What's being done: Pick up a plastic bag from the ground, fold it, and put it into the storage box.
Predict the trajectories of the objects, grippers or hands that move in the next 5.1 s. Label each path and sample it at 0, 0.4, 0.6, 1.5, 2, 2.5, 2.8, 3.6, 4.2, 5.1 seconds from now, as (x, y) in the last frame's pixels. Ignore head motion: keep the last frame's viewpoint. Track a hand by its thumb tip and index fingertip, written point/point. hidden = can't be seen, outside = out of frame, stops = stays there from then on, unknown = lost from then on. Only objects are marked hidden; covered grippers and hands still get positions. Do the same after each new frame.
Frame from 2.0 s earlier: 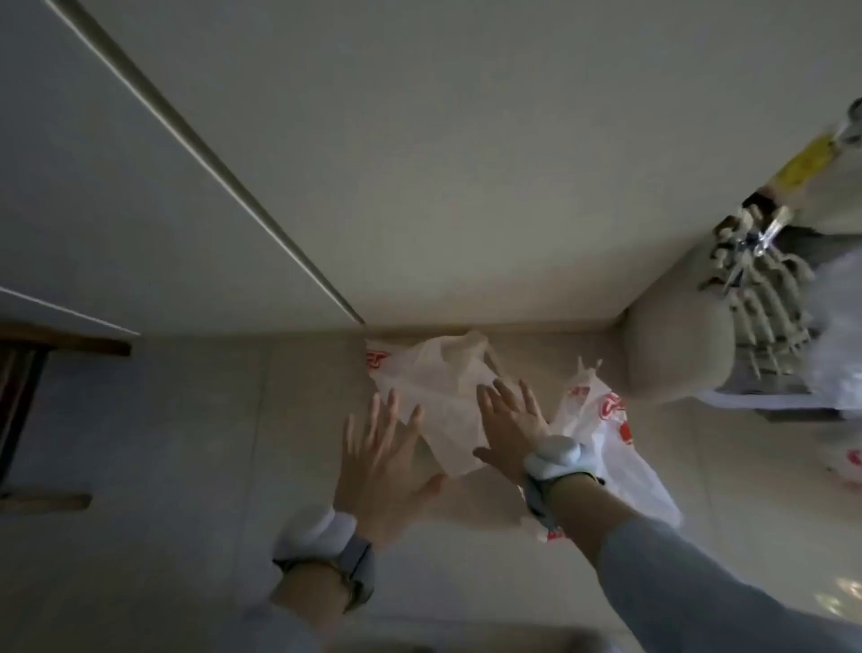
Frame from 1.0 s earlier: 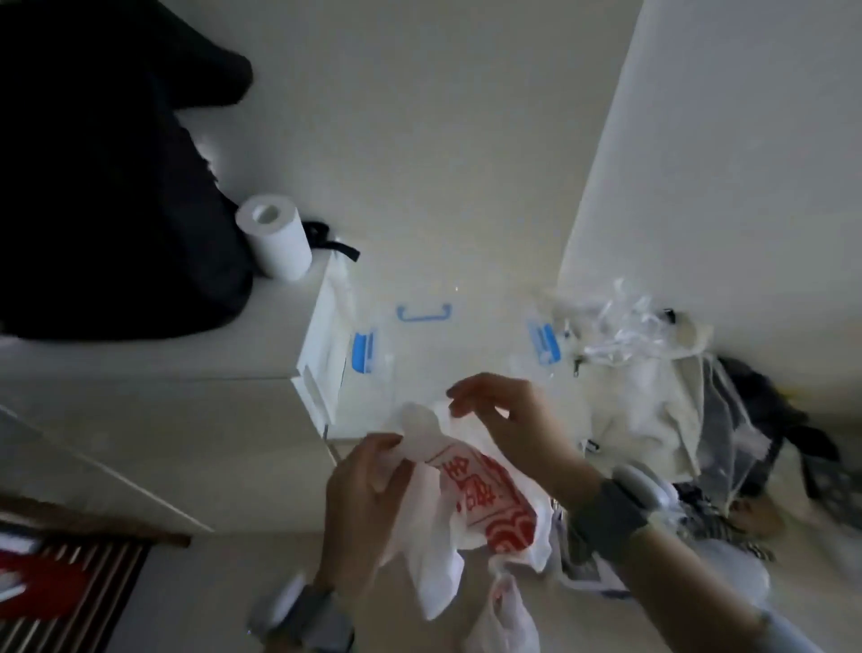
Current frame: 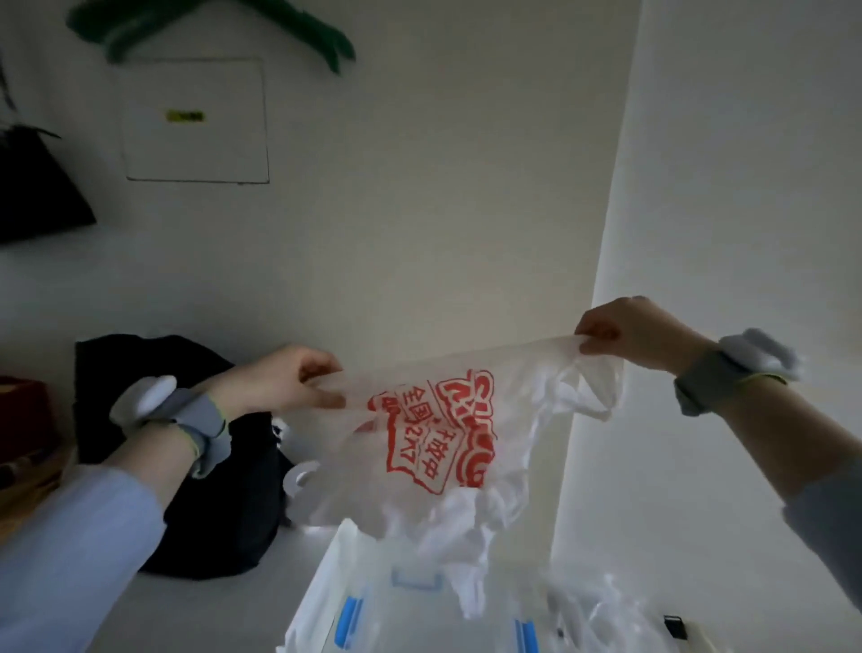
large white plastic bag with red print: (438, 444) (492, 442) (464, 478) (490, 477) (464, 425) (495, 469) (517, 415) (611, 467) (584, 492) (582, 433)
left hand: (361, 412)/(350, 392) (415, 338)/(410, 342) (475, 342)/(473, 344) (414, 346)/(418, 341) (371, 280)/(372, 284) (394, 313)/(386, 311) (413, 367)/(411, 379) (494, 300)/(497, 282) (523, 298)/(525, 282) (474, 375)/(465, 341)
right hand: (579, 341)/(573, 340) (578, 328)/(556, 317) (448, 370)/(448, 353) (500, 336)/(495, 328) (595, 326)/(613, 317) (512, 305)/(510, 303) (529, 273)/(526, 272) (531, 234)/(539, 252) (510, 253)/(526, 285) (563, 196)/(586, 234)

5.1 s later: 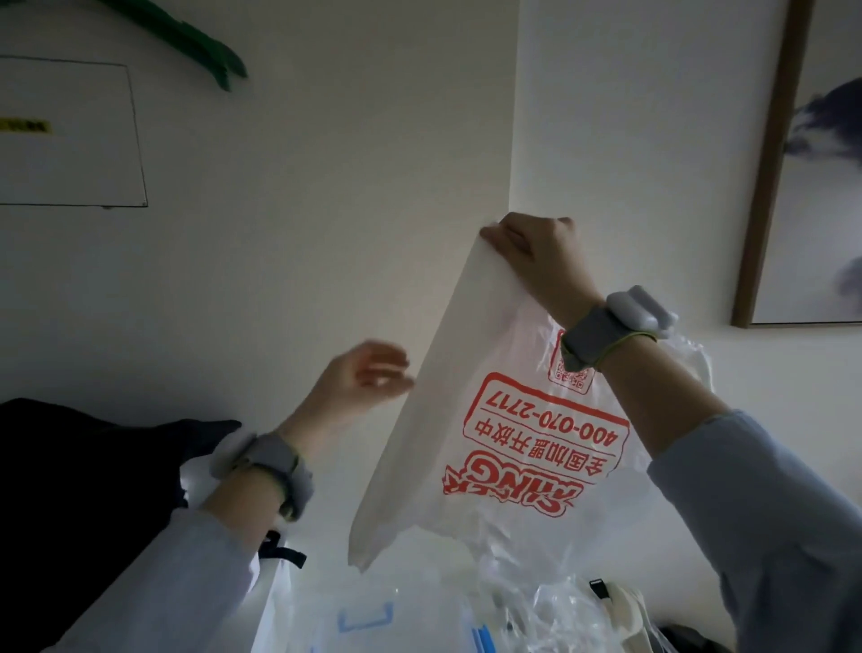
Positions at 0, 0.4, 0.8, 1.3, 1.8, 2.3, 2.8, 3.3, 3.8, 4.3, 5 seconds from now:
large white plastic bag with red print: (525, 438) (498, 438) (526, 442) (480, 479) (452, 513) (323, 479) (392, 467) (406, 465) (365, 476) (364, 486) (362, 489)
left hand: (428, 401)/(408, 366) (454, 346)/(433, 326) (426, 455)/(403, 460) (463, 316)/(458, 309) (413, 317)/(405, 325) (301, 305)/(272, 316) (283, 303)/(253, 282) (396, 298)/(372, 313) (309, 260)/(282, 279) (278, 305)/(260, 321) (313, 286)/(288, 272)
right hand: (489, 224)/(510, 258) (490, 214)/(513, 251) (514, 202)/(529, 239) (438, 291)/(457, 304) (458, 375)/(474, 379) (488, 378)/(486, 356) (484, 336)/(476, 341) (437, 376)/(443, 353) (489, 442)/(502, 446) (527, 402)/(534, 396) (457, 427)/(462, 430)

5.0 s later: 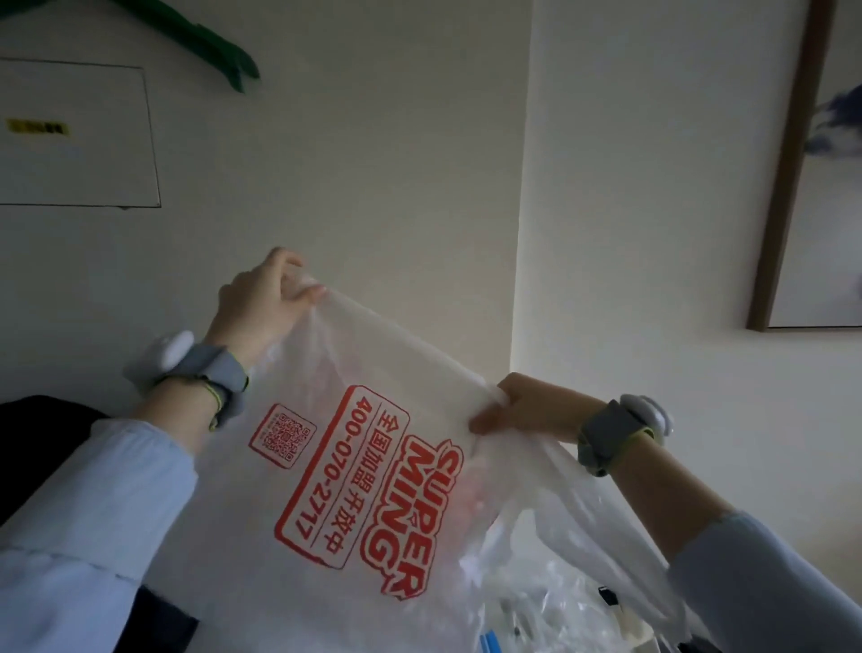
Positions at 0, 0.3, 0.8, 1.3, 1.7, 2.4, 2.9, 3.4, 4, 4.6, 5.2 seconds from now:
large white plastic bag with red print: (370, 491) (401, 425) (441, 353) (459, 386) (450, 367) (434, 466) (455, 461) (422, 456) (439, 470) (452, 429) (469, 432)
left hand: (324, 287)/(298, 273) (331, 337)/(296, 315) (349, 386)/(388, 391) (365, 391)/(386, 382) (343, 385)/(346, 391) (335, 369)/(339, 342) (350, 374)/(362, 376) (311, 328)/(306, 366) (356, 334)/(333, 313) (368, 397)/(356, 366) (362, 432)/(372, 423)
right hand: (467, 430)/(472, 434) (466, 345)/(455, 358) (533, 295)/(518, 303) (546, 326)/(532, 328) (572, 369)/(558, 376) (552, 367)/(541, 350) (572, 320)/(563, 350) (568, 348)/(562, 362) (484, 384)/(481, 348) (530, 360)/(513, 351) (522, 384)/(504, 358)

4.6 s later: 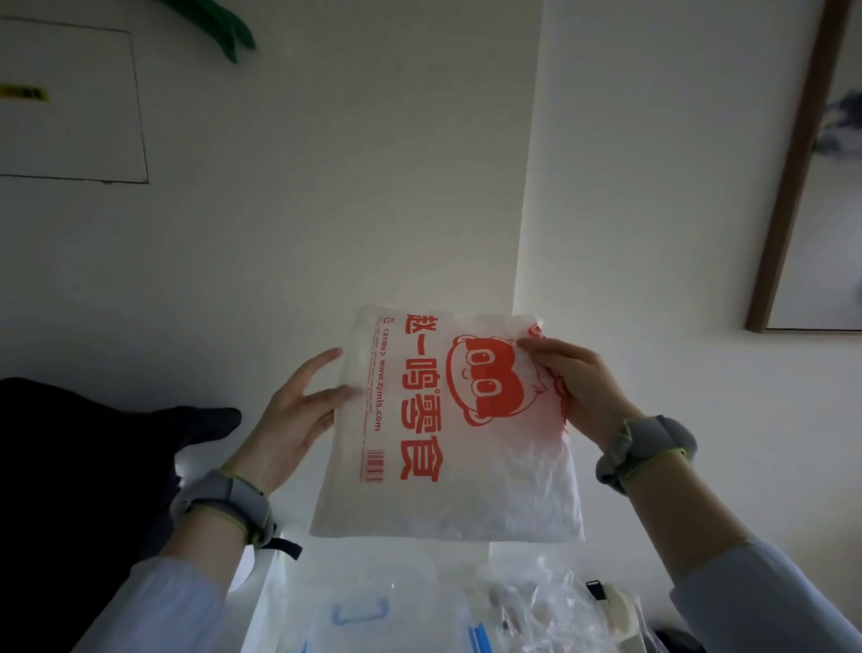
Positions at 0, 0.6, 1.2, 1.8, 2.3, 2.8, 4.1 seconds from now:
large white plastic bag with red print: (451, 424) (468, 427) (421, 455) (468, 481) (478, 487) (461, 500) (412, 500)
left hand: (364, 389)/(352, 356) (357, 425)/(367, 415) (409, 372)/(414, 365) (411, 352)/(446, 361) (423, 360)/(407, 375) (431, 337)/(412, 350) (372, 381)/(369, 383)
right hand: (532, 355)/(516, 345) (524, 380)/(506, 352) (471, 408)/(484, 352) (507, 356)/(481, 383) (494, 350)/(508, 382) (462, 378)/(453, 398) (471, 438)/(464, 446)

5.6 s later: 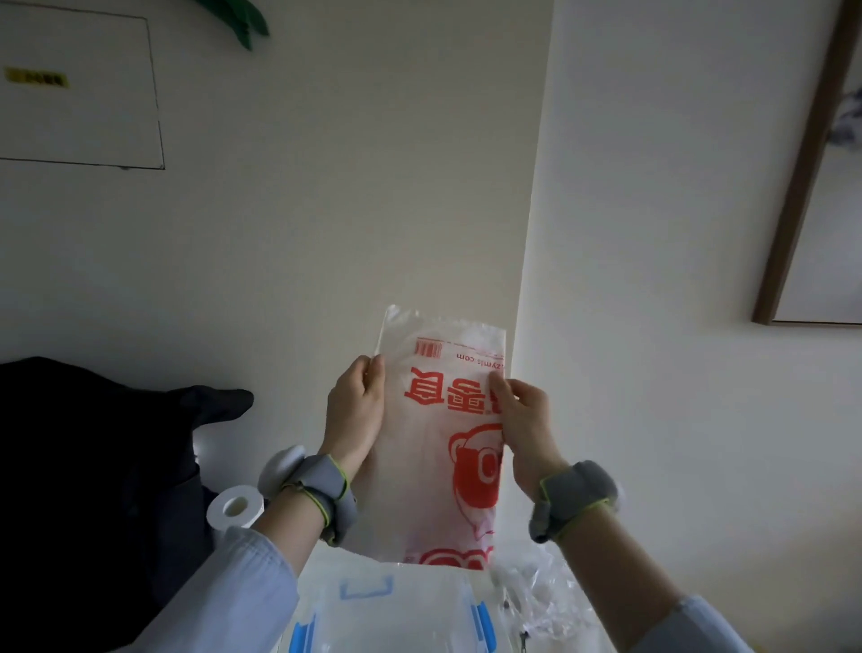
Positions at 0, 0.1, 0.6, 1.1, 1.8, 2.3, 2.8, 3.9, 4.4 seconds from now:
large white plastic bag with red print: (434, 444) (431, 434) (399, 434) (391, 439) (357, 517) (392, 577) (392, 608) (387, 642) outside
left hand: (379, 352)/(376, 388) (376, 351)/(375, 387) (390, 421)/(385, 395) (368, 443)/(381, 421) (335, 495)/(329, 499) (354, 558)/(362, 552) outside/(386, 611) outside/(367, 628) outside
right hand: (489, 372)/(471, 395) (491, 363)/(477, 386) (419, 464)/(424, 454) (444, 402)/(427, 417) (429, 465)/(428, 478) (462, 552)/(457, 573) (446, 592)/(446, 587) outside/(422, 618) outside/(471, 640)

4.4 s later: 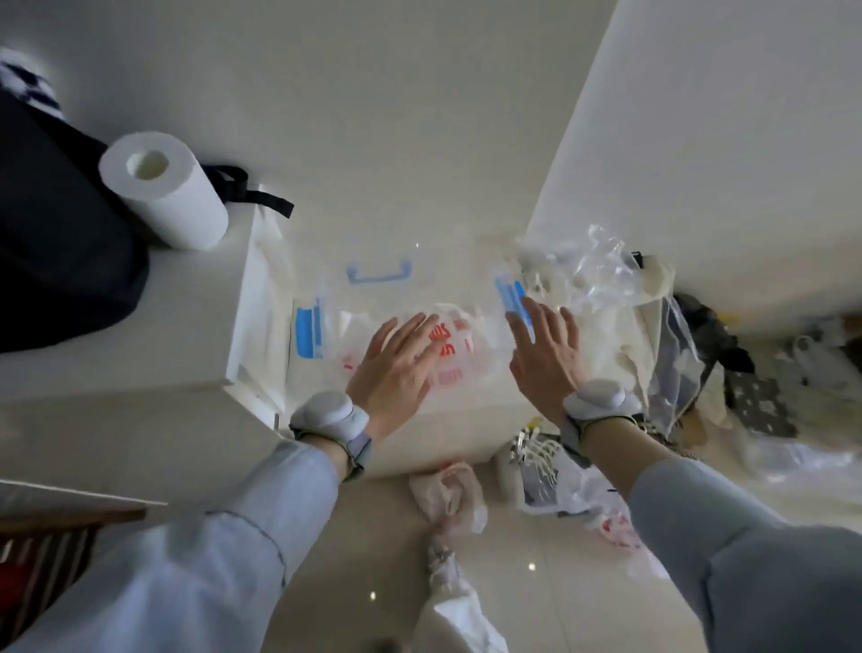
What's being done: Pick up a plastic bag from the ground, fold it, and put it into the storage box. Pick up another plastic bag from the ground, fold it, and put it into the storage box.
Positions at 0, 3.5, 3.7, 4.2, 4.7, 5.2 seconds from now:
small white plastic bag with red print: (451, 495) outside outside outside outside outside

